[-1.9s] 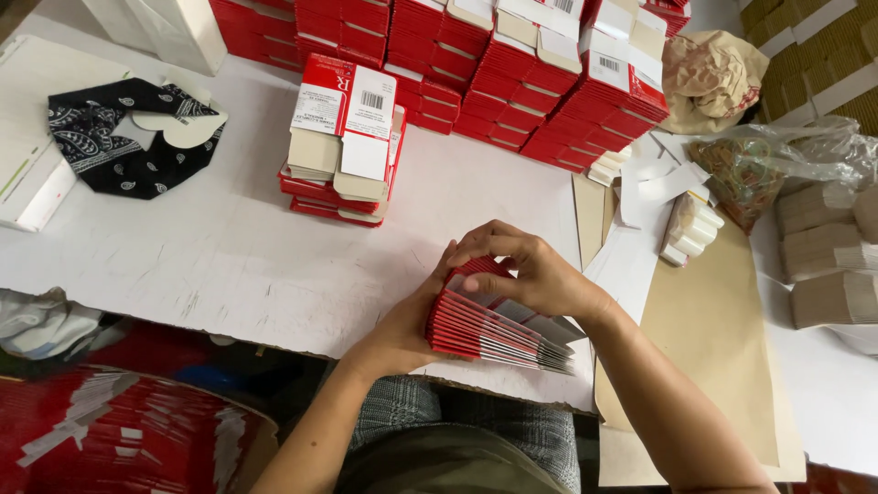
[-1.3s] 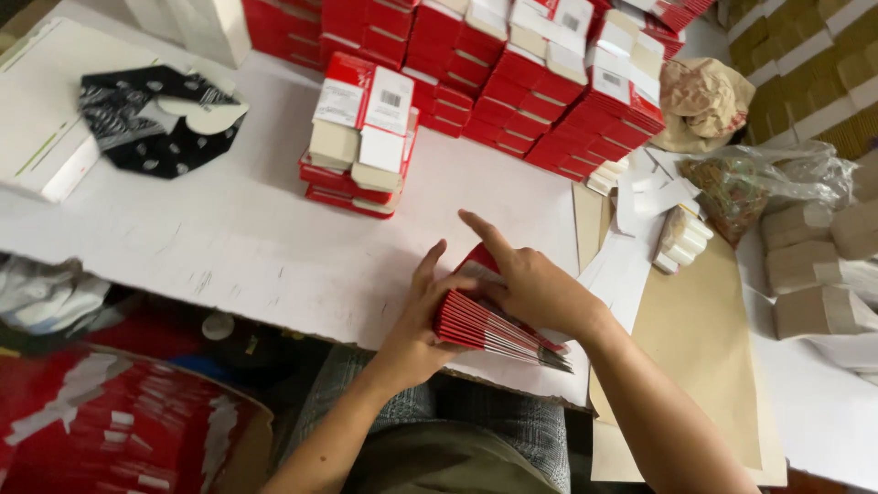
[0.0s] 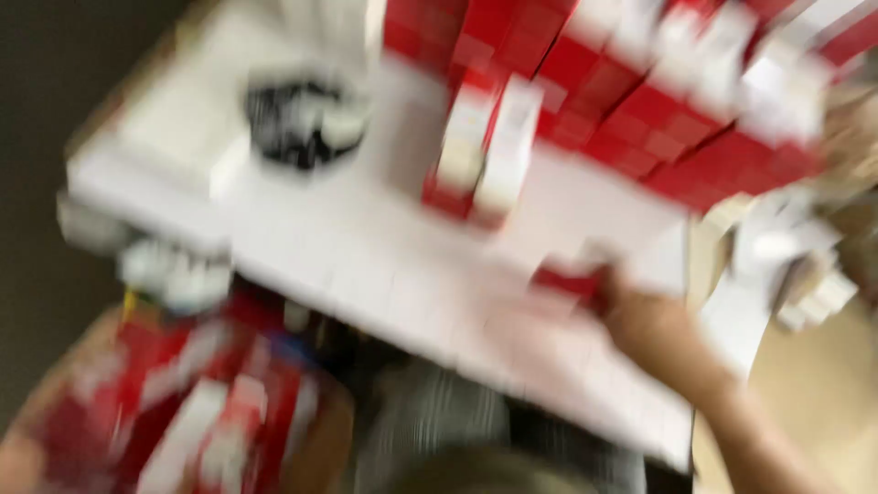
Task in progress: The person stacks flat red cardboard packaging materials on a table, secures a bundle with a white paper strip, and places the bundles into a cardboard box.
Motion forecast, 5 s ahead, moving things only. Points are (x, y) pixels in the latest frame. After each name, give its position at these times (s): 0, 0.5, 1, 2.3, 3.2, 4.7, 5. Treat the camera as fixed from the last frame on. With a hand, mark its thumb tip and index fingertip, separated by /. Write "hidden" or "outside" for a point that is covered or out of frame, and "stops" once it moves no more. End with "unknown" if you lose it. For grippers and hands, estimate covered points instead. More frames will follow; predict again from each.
thick stack of flat red cartons: (483, 148) (483, 148) (506, 186) (637, 289) (616, 298) (613, 294) (611, 303)
thin bunch of flat red cartons: (576, 281) (529, 126) (512, 169) hidden hidden hidden hidden
left hand: (189, 464)/(181, 466) (360, 253)/(333, 222) (517, 160)/(500, 119) (625, 381)/(647, 234) (545, 327)/(524, 226) (574, 344)/(550, 262) (578, 340)/(551, 264)
right hand: (585, 317)/(597, 255) (540, 194)/(532, 165) (581, 183)/(553, 186) (642, 365)/(712, 275) (610, 361)/(668, 278) (566, 347)/(618, 247) (591, 340)/(648, 279)

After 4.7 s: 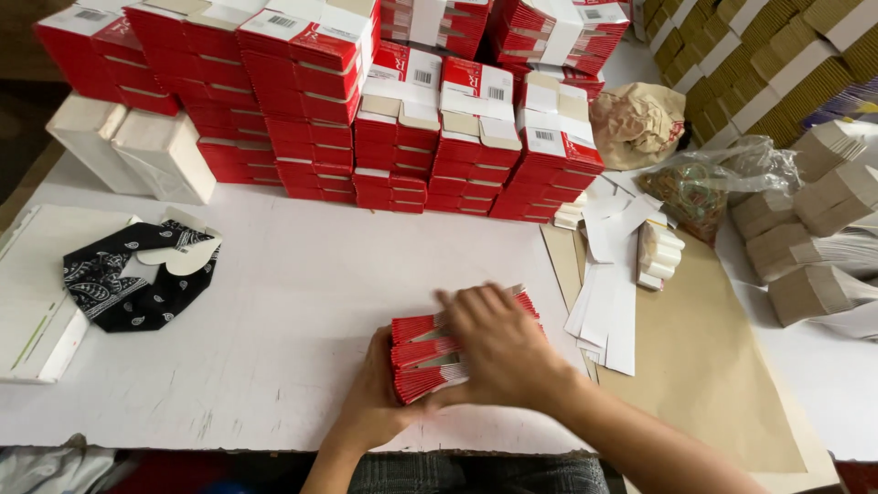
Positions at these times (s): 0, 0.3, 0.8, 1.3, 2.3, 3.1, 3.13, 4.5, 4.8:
thick stack of flat red cartons: (453, 347) (457, 354) (468, 335) (466, 345) (468, 344) (458, 338) (458, 339) (470, 343) (459, 342)
left hand: (450, 399)/(407, 326) (449, 397)/(409, 327) (443, 393)/(387, 307) (437, 384)/(407, 318) (448, 404)/(396, 307) (443, 397)/(369, 296) (443, 398)/(369, 297) (414, 432)/(398, 302) (421, 416)/(387, 297)
right hand: (428, 418)/(444, 300) (454, 396)/(488, 313) (581, 323)/(530, 260) (562, 321)/(520, 291) (429, 290)/(423, 285) (405, 295)/(385, 302) (406, 298)/(387, 304) (528, 402)/(544, 371) (526, 409)/(540, 302)

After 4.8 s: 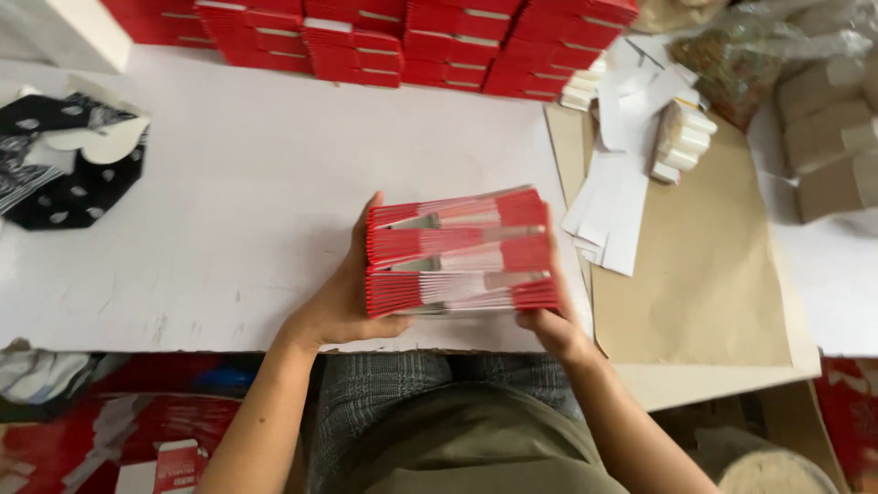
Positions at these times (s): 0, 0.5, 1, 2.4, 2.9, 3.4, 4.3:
thick stack of flat red cartons: (460, 254) (450, 265) (493, 246) (446, 250) (446, 252) (442, 253) (482, 250)
left hand: (415, 331)/(375, 199) (417, 355)/(366, 180) (482, 315)/(463, 197) (443, 268)/(462, 187) (444, 272)/(465, 189) (447, 279)/(463, 201) (502, 304)/(444, 215)
right hand: (530, 327)/(558, 210) (511, 309)/(530, 203) (502, 305)/(508, 178) (487, 350)/(499, 221) (491, 353)/(517, 247) (465, 351)/(497, 256) (536, 363)/(564, 147)

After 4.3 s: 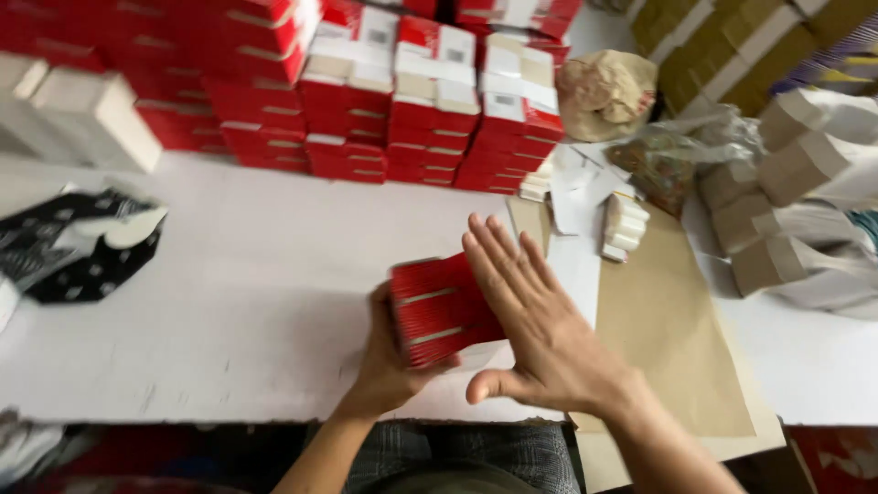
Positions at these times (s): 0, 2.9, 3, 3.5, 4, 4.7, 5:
thick stack of flat red cartons: (446, 310) hidden hidden hidden hidden (118, 438) (267, 399)
long white paper strip: hidden (539, 230) (501, 256) (419, 278) (403, 307) (397, 328) (360, 371)
right hand: (478, 398)/(495, 223) (514, 297)/(517, 287) (478, 337)/(478, 317) (402, 375)/(403, 343) (421, 328)/(423, 278) (378, 372)/(382, 291) (390, 454)/(389, 293)

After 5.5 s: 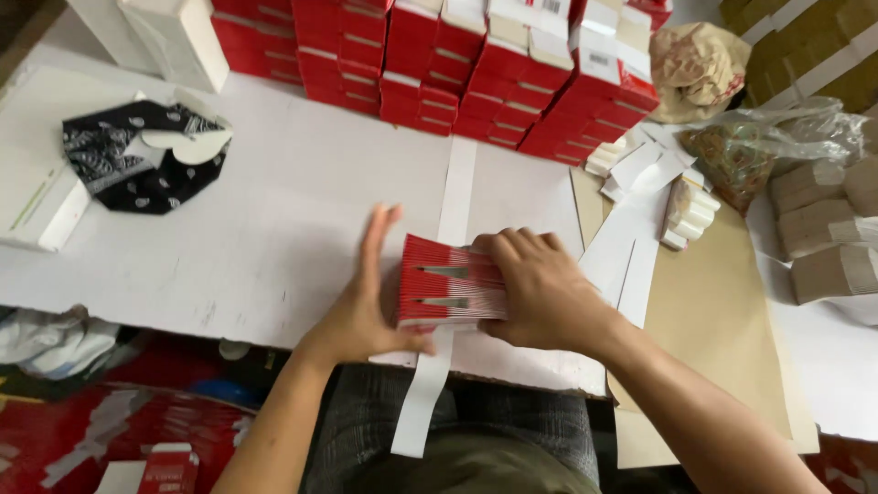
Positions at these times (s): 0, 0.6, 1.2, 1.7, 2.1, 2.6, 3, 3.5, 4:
thick stack of flat red cartons: (469, 284) (480, 295) (461, 236) (459, 237) (461, 242) (462, 241) (466, 239) (462, 240) (466, 249)
long white paper strip: (436, 346) (436, 346) (436, 346) (436, 346) (436, 346) (437, 303) (458, 242) (465, 217) (474, 217)
left hand: (422, 355)/(356, 210) (436, 342)/(425, 252) (437, 219)/(430, 197) (439, 221)/(409, 160) (455, 210)/(456, 184) (453, 210)/(452, 181) (448, 218)/(453, 184) (449, 196)/(450, 186) (475, 216)/(455, 204)
right hand: (486, 331)/(485, 240) (523, 345)/(539, 254) (522, 229)/(512, 236) (515, 221)/(507, 235) (510, 224)/(509, 237) (439, 372)/(431, 334) (473, 268)/(477, 256) (470, 246)/(484, 253) (473, 253)/(504, 240)

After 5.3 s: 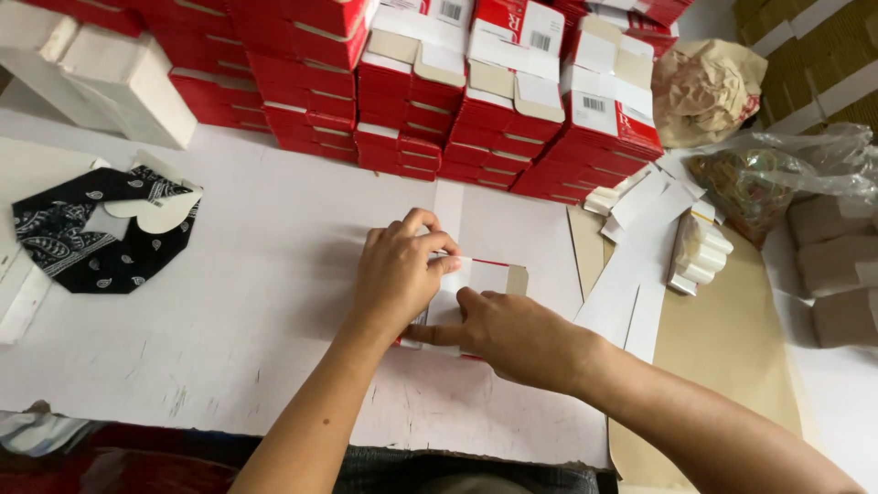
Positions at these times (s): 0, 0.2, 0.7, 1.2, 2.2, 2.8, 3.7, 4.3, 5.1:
thick stack of flat red cartons: (456, 305) (454, 303) (445, 304) (446, 294) (442, 300) (442, 297) (447, 302) (423, 299) (429, 303)
long white paper strip: (447, 291) (444, 286) (443, 292) (448, 279) (445, 286) (447, 283) (449, 297) (421, 300) (428, 306)
block with white tape pieces: (698, 252) (698, 252) (698, 252) (698, 252) (698, 252) (698, 252) (698, 252) (698, 252) (689, 234)
left hand: (461, 263)/(455, 253) (458, 259)/(450, 262) (458, 256)/(444, 254) (462, 256)/(448, 248) (454, 261)/(434, 258) (458, 262)/(443, 244) (451, 300)/(453, 281) (418, 357)/(433, 292) (422, 363)/(440, 295)
right hand: (467, 351)/(404, 331) (471, 334)/(416, 321) (461, 247)/(446, 221) (467, 229)/(459, 188) (465, 213)/(467, 197) (471, 242)/(483, 205) (476, 248)/(484, 248) (673, 289)/(670, 277) (674, 244)/(690, 234)

